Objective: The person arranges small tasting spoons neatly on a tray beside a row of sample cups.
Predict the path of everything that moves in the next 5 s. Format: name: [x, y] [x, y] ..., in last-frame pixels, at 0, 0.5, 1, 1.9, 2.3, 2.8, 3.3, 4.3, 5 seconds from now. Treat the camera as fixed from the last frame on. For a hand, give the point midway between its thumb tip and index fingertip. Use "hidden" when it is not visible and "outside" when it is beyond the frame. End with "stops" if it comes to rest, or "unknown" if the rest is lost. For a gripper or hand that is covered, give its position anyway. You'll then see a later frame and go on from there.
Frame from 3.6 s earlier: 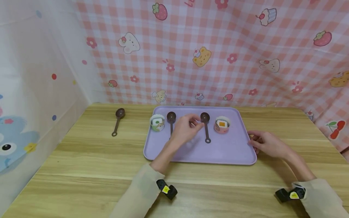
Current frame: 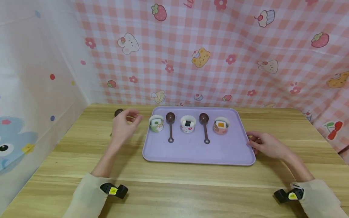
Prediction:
brown plastic tasting spoon: [116, 122] [116, 122] [116, 122] [116, 122] [116, 122] [116, 122] [118, 122] [118, 121] [123, 118]
left hand: [142, 115] [134, 113] [123, 112] [117, 117] [117, 120] [117, 122] [119, 123] [120, 123] [125, 119]

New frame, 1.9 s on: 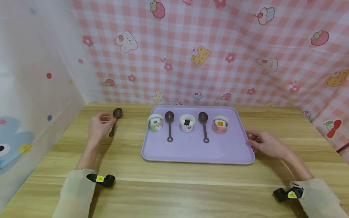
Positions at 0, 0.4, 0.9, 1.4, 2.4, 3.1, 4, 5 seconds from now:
brown plastic tasting spoon: [115, 121] [115, 121] [115, 121] [116, 122] [117, 121] [121, 117] [129, 112] [140, 108]
left hand: [115, 117] [115, 119] [115, 122] [117, 123] [119, 122] [123, 119] [130, 114] [141, 111]

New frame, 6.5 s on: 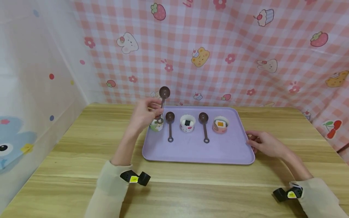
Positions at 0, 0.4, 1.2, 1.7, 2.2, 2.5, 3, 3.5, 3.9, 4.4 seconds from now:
brown plastic tasting spoon: [162, 104] [172, 103] [189, 104] [199, 105] [205, 107] [211, 106] [216, 108] [222, 111] [226, 115] [231, 117]
left hand: [162, 107] [172, 106] [188, 107] [198, 109] [204, 110] [209, 109] [214, 111] [220, 113] [225, 117] [229, 119]

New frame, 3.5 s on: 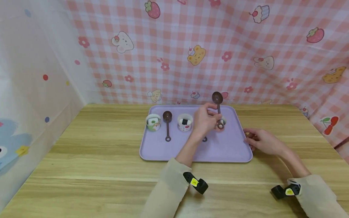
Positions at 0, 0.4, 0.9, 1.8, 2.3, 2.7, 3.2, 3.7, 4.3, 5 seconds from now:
brown plastic tasting spoon: [219, 110] [223, 113] [228, 116] [234, 120] [236, 123] [237, 124] [235, 127] stops
left hand: [217, 112] [222, 115] [226, 118] [232, 121] [233, 123] [234, 125] [234, 127] stops

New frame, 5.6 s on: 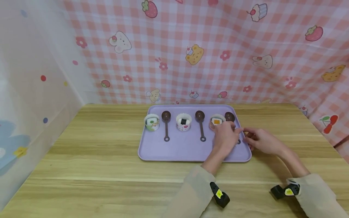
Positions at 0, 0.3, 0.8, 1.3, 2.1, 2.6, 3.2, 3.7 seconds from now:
left hand: [236, 127] [239, 126] [240, 125] [238, 122] [227, 114] [213, 113] [198, 113] [187, 113]
right hand: [238, 134] [238, 135] [237, 134] [239, 132] [239, 130] [239, 127] [240, 125] [242, 124]

